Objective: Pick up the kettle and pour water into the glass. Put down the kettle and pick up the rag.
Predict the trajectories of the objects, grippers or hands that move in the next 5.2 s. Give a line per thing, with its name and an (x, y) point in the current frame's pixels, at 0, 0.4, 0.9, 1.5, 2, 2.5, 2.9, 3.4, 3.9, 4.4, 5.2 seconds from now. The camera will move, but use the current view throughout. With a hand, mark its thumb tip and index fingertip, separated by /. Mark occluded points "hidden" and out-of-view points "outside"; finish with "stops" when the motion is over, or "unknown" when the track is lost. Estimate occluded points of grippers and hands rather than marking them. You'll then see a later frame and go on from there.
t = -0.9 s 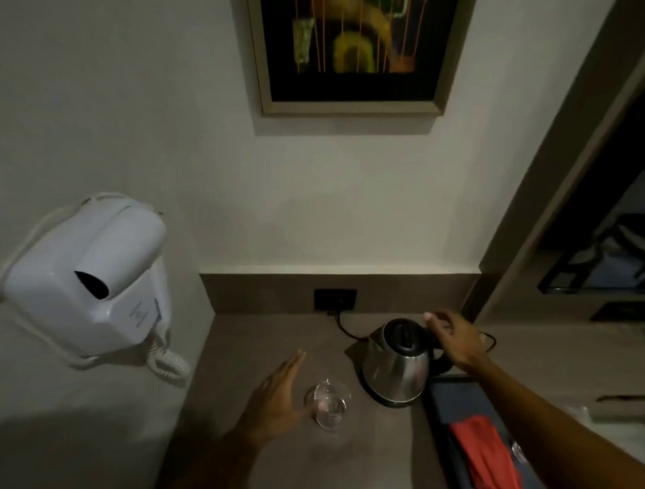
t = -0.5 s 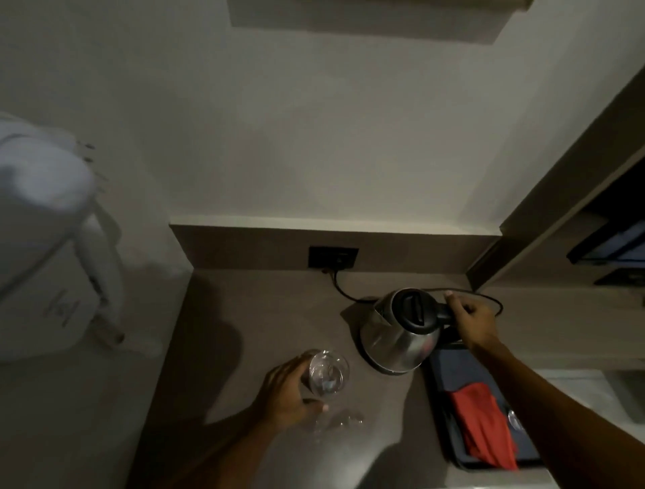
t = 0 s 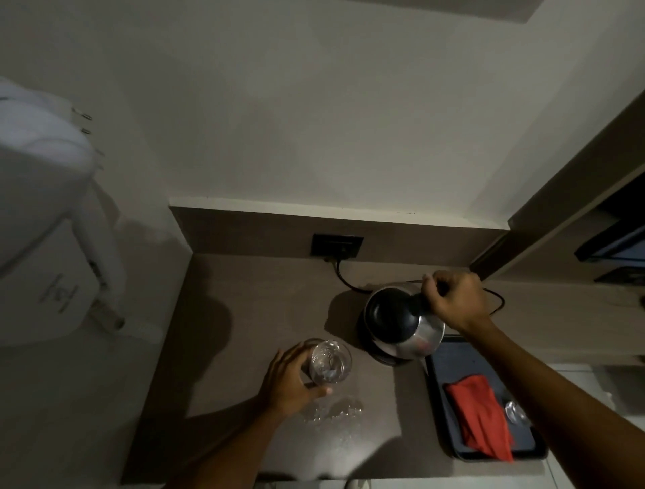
stainless steel electric kettle: (405, 324) (391, 330) (397, 334) (410, 332) (427, 327) (435, 324) (440, 319) (442, 319) (422, 329) (407, 325) (406, 322)
right hand: (423, 275)/(428, 299) (385, 287)/(407, 305) (369, 291)/(392, 307) (376, 284)/(407, 302) (386, 278)/(415, 289) (385, 272)/(418, 283) (391, 266)/(427, 279) (388, 268)/(423, 280) (390, 274)/(415, 288) (443, 274)/(441, 297) (458, 281)/(451, 293)

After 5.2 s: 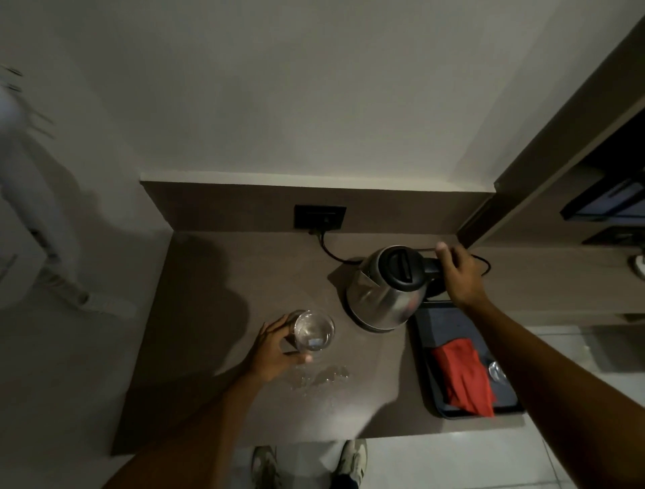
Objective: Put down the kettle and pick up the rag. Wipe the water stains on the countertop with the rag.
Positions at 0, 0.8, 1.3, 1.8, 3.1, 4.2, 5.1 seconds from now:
red rag: (466, 376) (455, 357) (372, 359) (328, 376) (362, 364) (328, 377) (384, 359)
left hand: (317, 360)/(306, 320) (310, 369)/(303, 317) (241, 369)/(234, 344) (239, 374)/(231, 341) stops
right hand: (439, 243)/(433, 257) (449, 373)/(455, 345) (359, 386)/(377, 353) (318, 411)/(328, 371) (350, 388)/(362, 358) (306, 414)/(324, 374) (383, 387)/(384, 351)

